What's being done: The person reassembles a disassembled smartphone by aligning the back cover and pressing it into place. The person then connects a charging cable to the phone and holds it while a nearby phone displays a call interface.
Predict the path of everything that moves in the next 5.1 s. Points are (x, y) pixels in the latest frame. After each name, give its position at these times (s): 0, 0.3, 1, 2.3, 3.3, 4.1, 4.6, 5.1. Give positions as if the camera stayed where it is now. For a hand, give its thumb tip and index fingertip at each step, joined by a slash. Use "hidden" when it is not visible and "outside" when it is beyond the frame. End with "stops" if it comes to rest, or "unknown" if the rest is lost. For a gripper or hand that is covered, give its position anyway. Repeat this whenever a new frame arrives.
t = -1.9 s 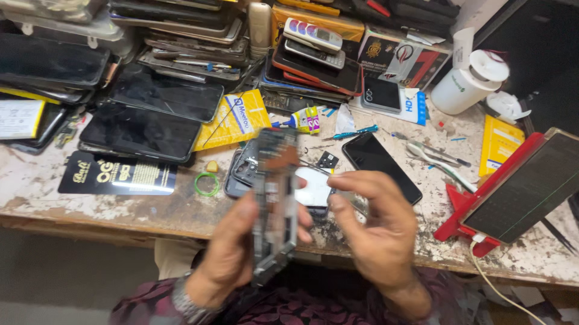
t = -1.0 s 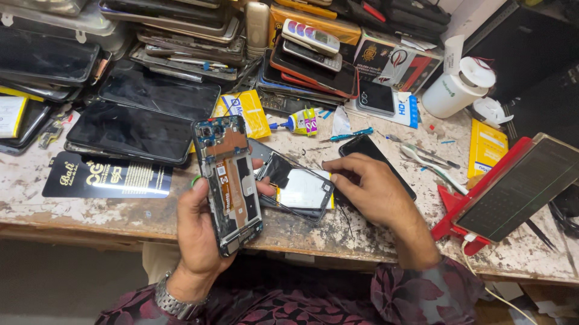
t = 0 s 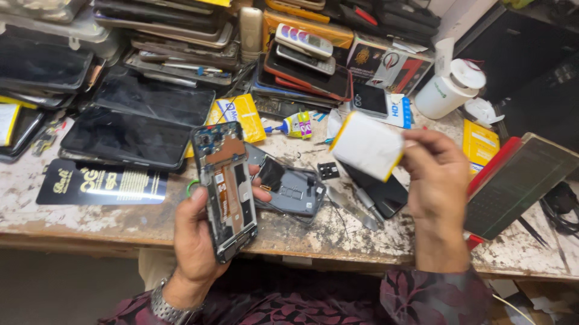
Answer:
black smartphone with open back: (225, 190) (218, 193) (277, 188) (307, 206) (306, 210) (300, 200) (309, 211) (310, 227)
silver phone battery with yellow edges: (367, 146) (381, 164) (365, 201) (320, 228) (318, 233) (306, 215) (315, 222) (314, 237)
left hand: (198, 188)/(246, 166) (189, 189)/(236, 160) (236, 174)/(291, 152) (282, 222)/(325, 190) (279, 225)/(321, 189) (263, 196)/(324, 181) (288, 218)/(319, 189) (301, 249)/(323, 197)
right hand: (408, 139)/(409, 127) (396, 172)/(388, 143) (386, 216)/(365, 170) (303, 257)/(326, 188) (303, 263)/(323, 191) (301, 245)/(315, 198) (301, 289)/(321, 217) (304, 280)/(321, 201)

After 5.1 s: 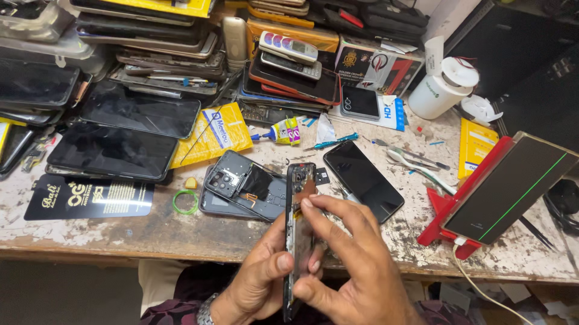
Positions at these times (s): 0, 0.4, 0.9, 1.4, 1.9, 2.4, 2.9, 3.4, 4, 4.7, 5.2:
black smartphone with open back: (299, 235) (319, 228) (341, 197) (338, 195) (336, 193) (331, 191) (331, 191) (335, 187) (349, 154) (358, 172) (361, 172)
left hand: (288, 258)/(315, 203) (321, 265)/(314, 189) (356, 258)/(327, 156) (351, 252)/(322, 152) (348, 246)/(321, 150) (345, 242)/(319, 149) (345, 242)/(316, 149) (349, 238)/(318, 143) (356, 203)/(334, 108) (356, 222)/(333, 136) (358, 221)/(333, 134)
right hand: (290, 290)/(308, 208) (333, 265)/(327, 209) (367, 232)/(374, 200) (359, 221)/(365, 198) (356, 215)/(359, 191) (353, 211)/(358, 186) (352, 209)/(357, 188) (356, 206)/(356, 180) (364, 178)/(371, 153) (370, 204)/(378, 173) (374, 206)/(383, 176)

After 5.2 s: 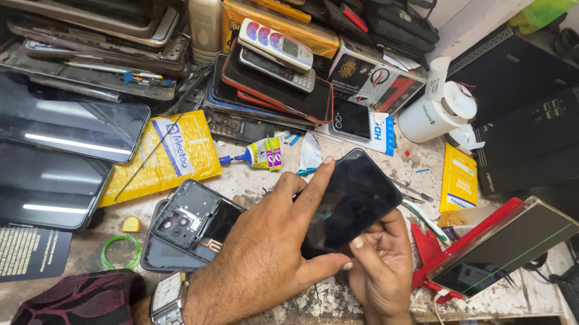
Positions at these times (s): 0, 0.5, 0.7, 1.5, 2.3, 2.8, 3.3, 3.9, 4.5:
black smartphone with open back: (346, 204) (352, 206) (355, 209) (356, 210) (353, 204) (324, 207) (314, 199) (312, 193) (309, 195)
left hand: (342, 268)/(322, 161) (346, 269)/(328, 162) (346, 270)/(330, 163) (344, 271)/(332, 167) (345, 266)/(330, 158) (306, 193)/(317, 173) (279, 170)/(337, 205) (271, 167)/(333, 195) (268, 166)/(339, 192)
right hand: (355, 238)/(367, 205) (359, 240)/(375, 200) (359, 242)/(378, 200) (361, 244)/(379, 201) (360, 239)/(376, 197) (356, 211)/(357, 185) (348, 205)/(350, 173) (343, 203)/(347, 167) (325, 240)/(359, 188)

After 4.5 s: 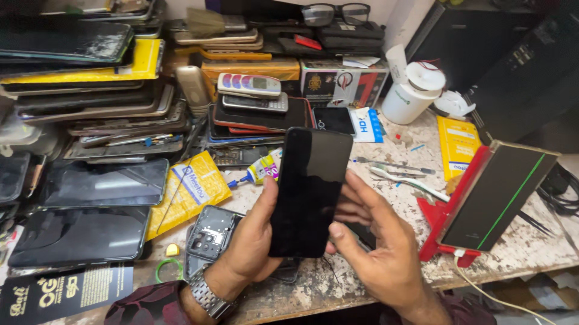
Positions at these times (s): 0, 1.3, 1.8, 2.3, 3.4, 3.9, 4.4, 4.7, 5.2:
black smartphone with open back: (309, 192) (260, 174) (258, 171) (324, 188) (355, 198) (369, 204) (391, 224) (390, 227) (394, 231)
white charging cable: (495, 300) (495, 300) (539, 318) (521, 309) outside outside outside outside outside
left hand: (266, 177)/(335, 183) (219, 168)/(285, 159) (220, 163)/(283, 154) (276, 179)/(345, 168) (310, 195)/(372, 175) (329, 201)/(405, 195) (349, 215)/(418, 218) (350, 219)/(416, 218) (354, 222)/(417, 217)
right hand: (336, 229)/(353, 176) (324, 267)/(333, 252) (439, 271)/(455, 271) (441, 249)/(450, 249) (397, 283)/(406, 279) (398, 285)/(406, 287) (430, 307)/(438, 306) (440, 308)/(448, 311) (436, 304)/(444, 306)

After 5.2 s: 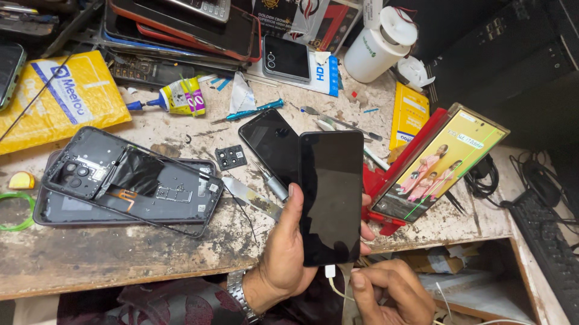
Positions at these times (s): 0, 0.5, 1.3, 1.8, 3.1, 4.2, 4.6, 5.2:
white charging cable: (340, 293) (340, 293) (340, 291) (340, 290) (339, 291) (340, 290) (352, 296) (351, 299)
right hand: (354, 270)/(361, 272) (354, 270)/(362, 273) (352, 271)/(360, 274) (352, 271)/(360, 276) (350, 272)/(355, 277) (349, 273)/(356, 274) (386, 285)/(364, 273) (386, 301)/(360, 270)

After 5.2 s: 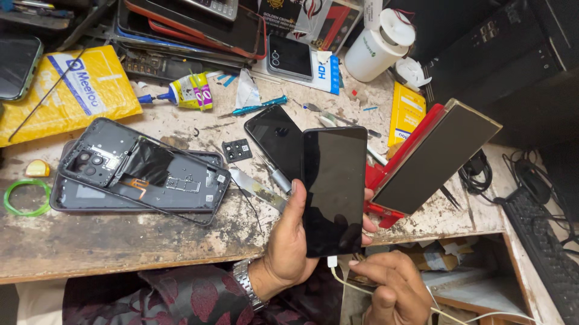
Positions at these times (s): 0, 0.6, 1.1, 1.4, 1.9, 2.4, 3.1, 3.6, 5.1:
black smartphone with open back: (334, 191) (332, 190) (332, 189) (331, 189) (329, 191) (336, 200) (343, 204) (333, 193) (333, 184)
white charging cable: (353, 287) (348, 284) (433, 305) (433, 304) (350, 282) (355, 288) (359, 279) (358, 288) (433, 309)
left hand: (293, 178)/(358, 180) (292, 177)/(359, 181) (292, 181)/(350, 181) (291, 180)/(352, 181) (290, 181)/(352, 182) (296, 188)/(359, 219) (309, 187)/(365, 214) (295, 178)/(361, 185) (346, 216)/(330, 168)
right hand: (386, 290)/(360, 263) (357, 254)/(375, 238) (335, 248)/(362, 221) (335, 249)/(363, 222) (355, 238)/(362, 224) (368, 185)/(364, 183) (360, 152)/(372, 134) (384, 253)/(396, 229) (336, 239)/(338, 221)

